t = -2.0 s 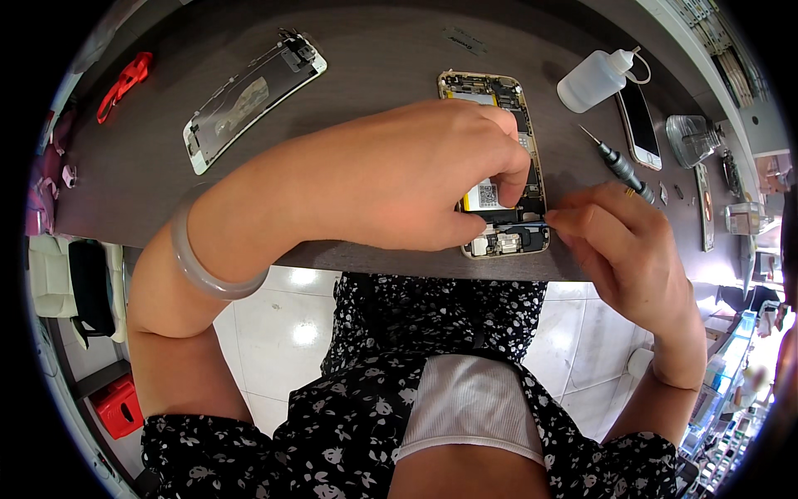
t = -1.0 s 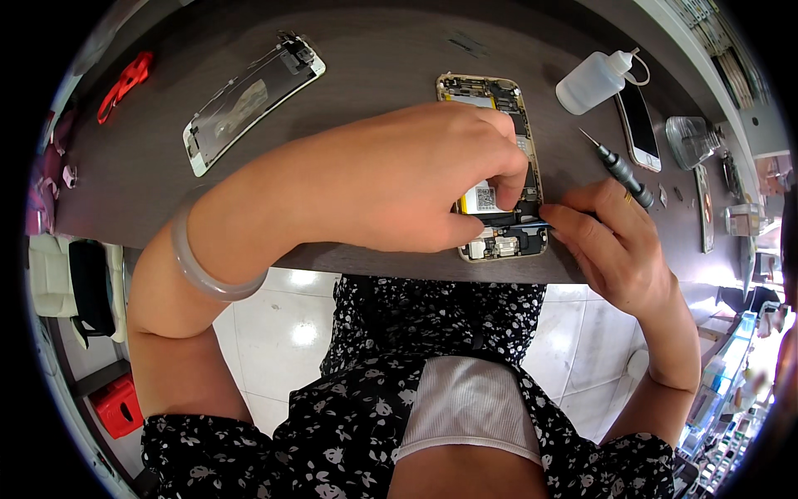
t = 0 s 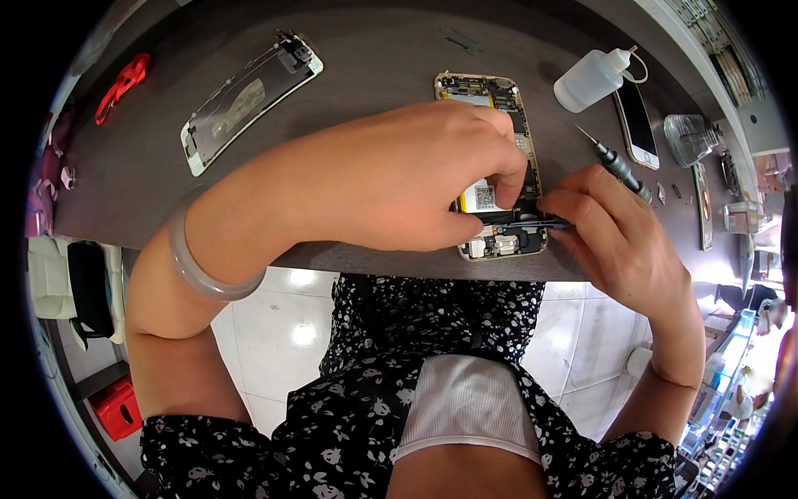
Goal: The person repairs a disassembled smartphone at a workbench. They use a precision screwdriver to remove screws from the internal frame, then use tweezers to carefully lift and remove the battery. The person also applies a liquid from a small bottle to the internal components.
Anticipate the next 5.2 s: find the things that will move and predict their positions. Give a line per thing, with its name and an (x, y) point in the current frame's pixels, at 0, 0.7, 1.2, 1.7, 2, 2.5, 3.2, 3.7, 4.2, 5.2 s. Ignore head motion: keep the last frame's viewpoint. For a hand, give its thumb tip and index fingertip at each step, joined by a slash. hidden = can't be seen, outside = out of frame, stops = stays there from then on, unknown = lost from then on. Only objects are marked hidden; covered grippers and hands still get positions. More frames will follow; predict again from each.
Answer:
open smartphone body with battery: (491, 166) (494, 165) (493, 167) (495, 169) (496, 168) (476, 117) (487, 152) (493, 157) stops
blue tweezers: (546, 223) (554, 224) (550, 232) (547, 266) (545, 287) (526, 361) (571, 240) (573, 202) (545, 214) (532, 214)
white adhesive strip with black tab: hidden hidden (495, 230) (497, 252) (497, 263) (479, 379) (524, 228) (513, 184) (474, 167) (473, 172)
left hand: (469, 221)/(491, 196) (477, 257)/(516, 151) (480, 260)/(519, 152) (478, 260)/(517, 153) (474, 265)/(520, 151) (475, 224)/(508, 104) (466, 239)/(520, 145) (506, 183)/(502, 173) (469, 178)/(468, 167) (471, 197)/(470, 179)
right hand: (570, 234)/(560, 209) (561, 240)/(575, 220) (552, 242)/(565, 223) (555, 270)/(567, 251) (551, 285)/(562, 270) (534, 345)/(537, 347) (565, 251)/(584, 232) (572, 213)/(590, 190) (548, 227)/(558, 206) (541, 225)/(548, 203)

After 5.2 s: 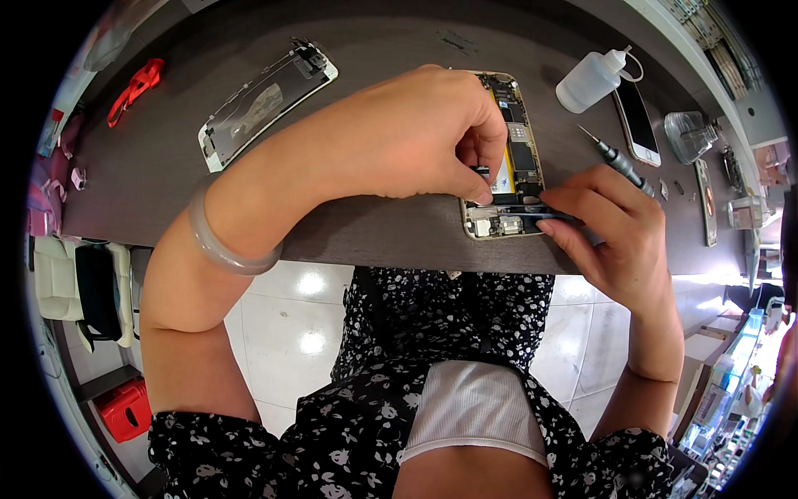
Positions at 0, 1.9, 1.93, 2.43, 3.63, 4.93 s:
blue tweezers: (539, 212) (525, 210) (525, 209) (534, 207) (542, 200) (556, 214)
left hand: (480, 196)/(479, 179) (486, 181)/(479, 174) (487, 181)/(479, 174) (482, 185)/(480, 173) (474, 252)/(513, 119) (471, 258)/(511, 117)
right hand: (548, 222)/(554, 200) (569, 227)/(554, 201) (570, 226)/(554, 201) (566, 220)/(563, 200) (545, 217)/(558, 192) (543, 228)/(563, 207)

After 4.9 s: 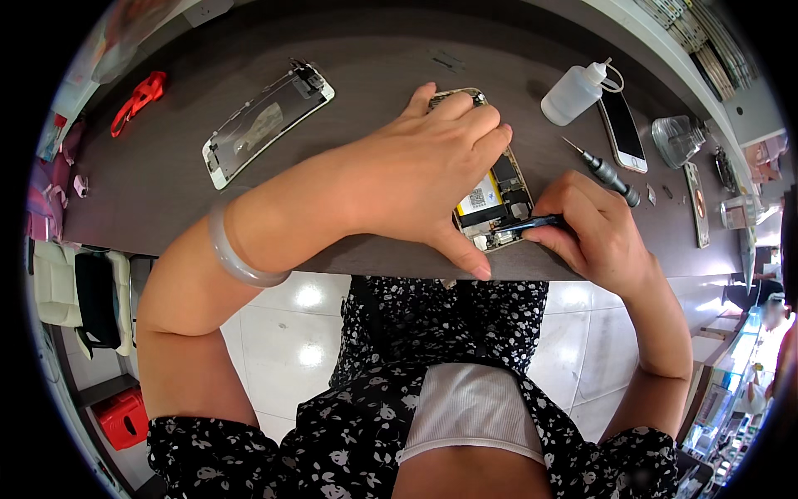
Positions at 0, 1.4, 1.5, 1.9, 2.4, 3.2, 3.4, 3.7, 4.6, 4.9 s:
blue tweezers: (541, 222) (518, 213) (520, 213) (540, 219) (548, 262) (545, 261) (537, 221) (531, 217) (552, 211) (552, 211)
left hand: (461, 266)/(497, 132) (468, 269)/(499, 131) (469, 264)/(496, 134) (463, 252)/(510, 125) (458, 253)/(508, 131) (460, 258)/(506, 134) (461, 263)/(505, 132) (460, 268)/(504, 132) (461, 271)/(505, 123) (435, 226)/(487, 98)
right hand: (529, 236)/(548, 216) (531, 212)/(552, 200) (530, 216)/(552, 203) (531, 236)/(553, 217) (539, 278)/(560, 256) (535, 282)/(556, 251) (533, 239)/(555, 213) (535, 230)/(547, 207) (582, 174)/(607, 150) (577, 116)/(596, 83)

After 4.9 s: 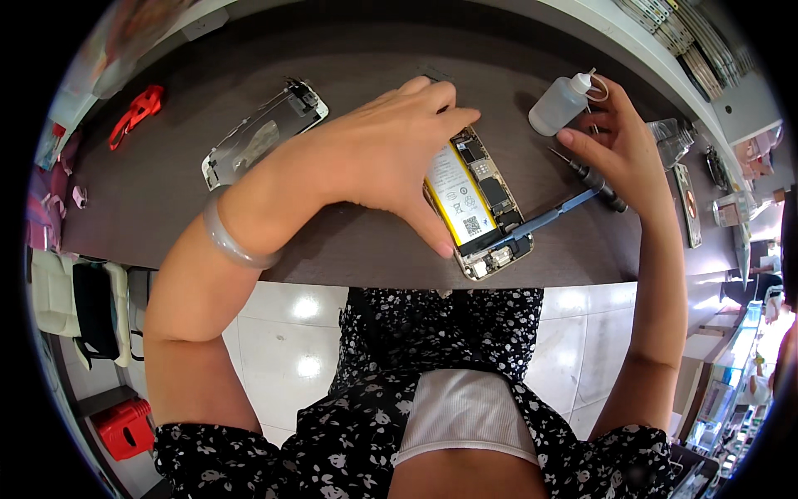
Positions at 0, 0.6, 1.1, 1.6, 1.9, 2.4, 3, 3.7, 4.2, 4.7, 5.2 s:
open smartphone body with battery: (463, 190) (469, 174) (476, 165) (477, 167) (480, 167) (482, 167) (486, 179) (478, 184) (480, 186) (509, 178) (506, 178)
translucent plastic squeeze bottle: (559, 106) (627, 91) (636, 99) (541, 200) (537, 188) (543, 164) (539, 195) (561, 168) (562, 179) (550, 195) (551, 179)
left hand: (426, 239)/(474, 111) (441, 207)/(437, 126) (453, 185)/(448, 132) (443, 182)/(456, 141) (445, 184)/(459, 140) (450, 184)/(461, 139) (442, 193)/(447, 151) (475, 108)/(449, 130) (429, 232)/(424, 140) (448, 221)/(447, 137) (448, 220)/(449, 136)
right hand: (563, 124)/(582, 90) (622, 108)/(640, 70) (628, 112)/(640, 62) (538, 219)/(531, 163) (540, 206)/(530, 154) (544, 181)/(529, 135) (545, 214)/(538, 151) (564, 185)/(548, 136) (579, 163)/(548, 149) (549, 203)/(537, 171) (549, 189)/(545, 157)

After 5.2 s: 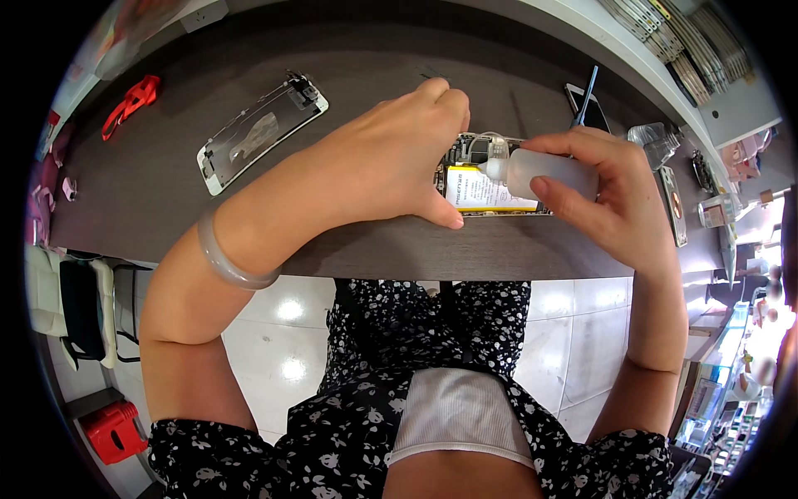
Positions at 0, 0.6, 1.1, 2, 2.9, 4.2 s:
open smartphone body with battery: (503, 175) (497, 174) (492, 177) (479, 164) stops
translucent plastic squeeze bottle: (546, 176) (585, 180) (602, 190) (614, 223) stops
left hand: (445, 214)/(449, 134) (444, 213)/(451, 135) (442, 214)/(438, 137) (418, 197)/(420, 129) (421, 203)/(416, 130) (415, 199)/(420, 130)
right hand: (544, 186)/(540, 156) (584, 190)/(576, 156) (629, 183)/(594, 160) (600, 242)/(648, 195) (651, 207)/(653, 199) (643, 210)/(643, 203)

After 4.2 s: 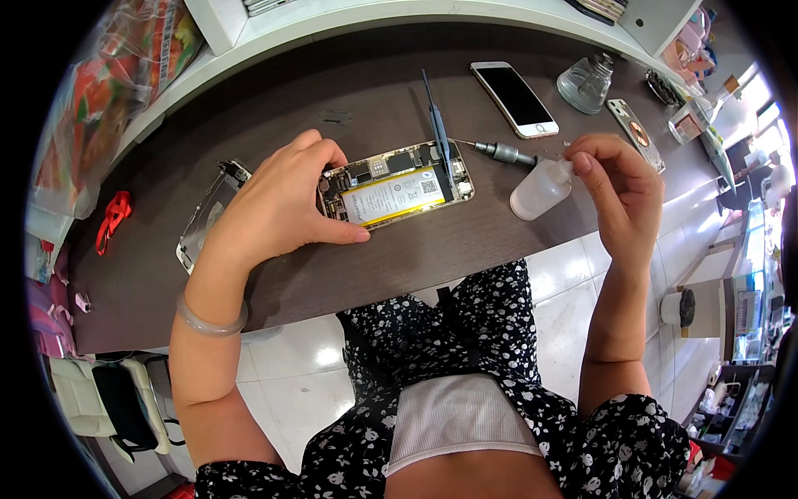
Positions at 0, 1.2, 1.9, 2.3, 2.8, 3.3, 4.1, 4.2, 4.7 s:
open smartphone body with battery: (395, 186) (395, 192) (397, 191) (400, 192) (408, 158) (383, 161) (348, 148) (346, 140) (368, 177)
blue tweezers: (439, 128) (439, 128) (439, 128) (439, 128) (439, 128) (439, 128) (439, 128) (439, 128) (495, 232)
translucent plastic squeeze bottle: (541, 190) (610, 111) stops
left hand: (353, 233)/(336, 172) (348, 236)/(341, 169) (351, 229)/(346, 161) (359, 208)/(345, 140) (360, 164)/(371, 109) (371, 180)/(382, 143) (254, 82)/(387, 94) (252, 81)/(382, 93) (225, 127)/(411, 93)
right hand: (575, 160)/(575, 151) (607, 93)/(625, 82) (467, 216)/(399, 160) (453, 219)/(406, 139) (465, 214)/(451, 97) (439, 217)/(423, 99) (430, 226)/(437, 155) (461, 219)/(454, 179) (514, 250)/(512, 211)

